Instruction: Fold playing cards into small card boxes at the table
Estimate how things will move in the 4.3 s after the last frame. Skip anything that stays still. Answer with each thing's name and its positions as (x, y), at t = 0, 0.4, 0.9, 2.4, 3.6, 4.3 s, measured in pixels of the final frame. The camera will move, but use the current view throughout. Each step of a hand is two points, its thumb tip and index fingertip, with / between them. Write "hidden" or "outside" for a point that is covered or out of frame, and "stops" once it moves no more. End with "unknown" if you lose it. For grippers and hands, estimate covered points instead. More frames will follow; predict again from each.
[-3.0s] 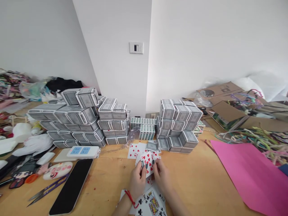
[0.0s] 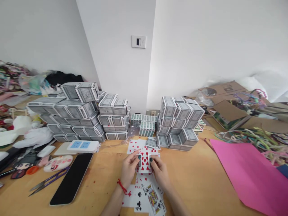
red heart playing cards (folded box piece): (144, 162) (147, 165) (148, 163) (147, 167) (146, 169) (144, 170)
left hand: (141, 158)/(140, 150) (143, 160)/(142, 152) (142, 160)/(143, 152) (143, 160)/(144, 157) (142, 162)/(146, 162) (143, 163)/(147, 158)

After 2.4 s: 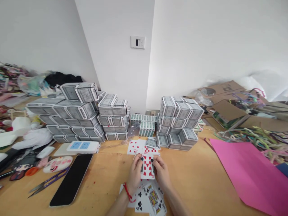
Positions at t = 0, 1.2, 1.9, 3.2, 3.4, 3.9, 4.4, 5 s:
left hand: (143, 159)/(145, 156) (143, 161)/(147, 162) (144, 162)/(148, 157) (145, 160)/(147, 163) (146, 161)/(146, 165) (144, 160)/(145, 162) (145, 160)/(144, 165) (144, 159)/(143, 166)
right hand: (153, 160)/(150, 160) (153, 158)/(150, 157) (149, 160)/(148, 162) (146, 163)/(145, 171) (146, 164)/(144, 171) (145, 164)/(141, 168) stops

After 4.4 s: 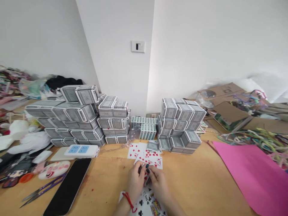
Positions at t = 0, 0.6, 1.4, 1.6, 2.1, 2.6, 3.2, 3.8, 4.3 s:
red heart playing cards (folded box piece): (146, 176) (146, 175) (147, 175) (147, 174) (146, 173) (146, 172) (152, 177) (154, 178) (153, 180)
left hand: (146, 165)/(146, 171) (145, 164)/(144, 172) (146, 167)/(148, 168) (146, 167)/(148, 169) (145, 165)/(146, 168) (145, 165)/(147, 165) (150, 168)/(150, 172) (150, 171)/(153, 170) (150, 171)/(150, 175)
right hand: (148, 170)/(143, 171) (147, 171)/(142, 173) (149, 167)/(145, 165) (149, 167)/(144, 166) (149, 168)/(144, 165) (150, 165)/(149, 169) (153, 164)/(153, 169) (155, 164)/(157, 170) (153, 166)/(155, 170)

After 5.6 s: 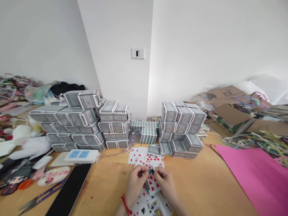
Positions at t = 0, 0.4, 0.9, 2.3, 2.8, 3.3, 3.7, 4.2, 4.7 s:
red heart playing cards (folded box piece): (153, 182) (153, 180) (147, 180) (149, 183) (152, 182) (152, 184) (154, 182) (152, 182) (148, 179)
left hand: (150, 172)/(149, 173) (149, 171)/(151, 170) (146, 168)/(147, 170) (150, 175)/(151, 178) (150, 175)/(149, 177) (150, 177)/(151, 180) (150, 175)/(147, 180) (148, 175)/(147, 179) (146, 168)/(146, 172)

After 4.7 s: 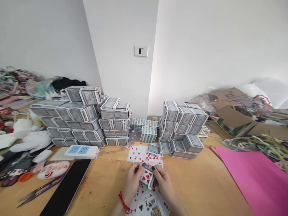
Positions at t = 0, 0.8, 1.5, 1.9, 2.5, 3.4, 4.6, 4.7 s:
red heart playing cards (folded box piece): (147, 177) (148, 181) (150, 174) (149, 173) (149, 172) (150, 171) (152, 177) (152, 177)
left hand: (145, 166)/(145, 170) (147, 168)/(149, 169) (147, 167)/(149, 166) (146, 167)/(148, 166) (143, 170)/(146, 161) (143, 169)/(145, 159) (145, 172)/(151, 169) (145, 172)/(151, 169)
right hand: (153, 168)/(154, 177) (151, 169)/(150, 174) (156, 166)/(154, 168) (155, 167)/(154, 166) (155, 167)/(154, 165) (155, 168)/(153, 162) (156, 170)/(157, 171) (156, 170)/(157, 170)

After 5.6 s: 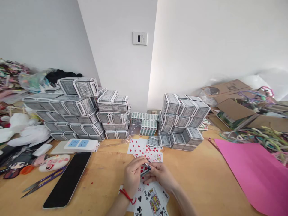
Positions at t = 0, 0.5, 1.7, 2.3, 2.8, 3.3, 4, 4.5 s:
red heart playing cards (folded box piece): (145, 170) (145, 170) (145, 171) (147, 168) (148, 169) (148, 167) (153, 166) (151, 168)
left hand: (140, 165)/(149, 163) (144, 163)/(146, 152) (146, 161)/(148, 161) (145, 162)/(148, 159) (143, 162)/(146, 159) (144, 161)/(146, 158) (146, 164)/(151, 161) (147, 163)/(149, 164)
right hand: (149, 167)/(145, 172) (146, 165)/(145, 173) (147, 166)/(146, 174) (149, 162)/(145, 163) (150, 165)/(144, 165) (153, 160)/(151, 162) (158, 158)/(156, 159) (153, 161)/(153, 162)

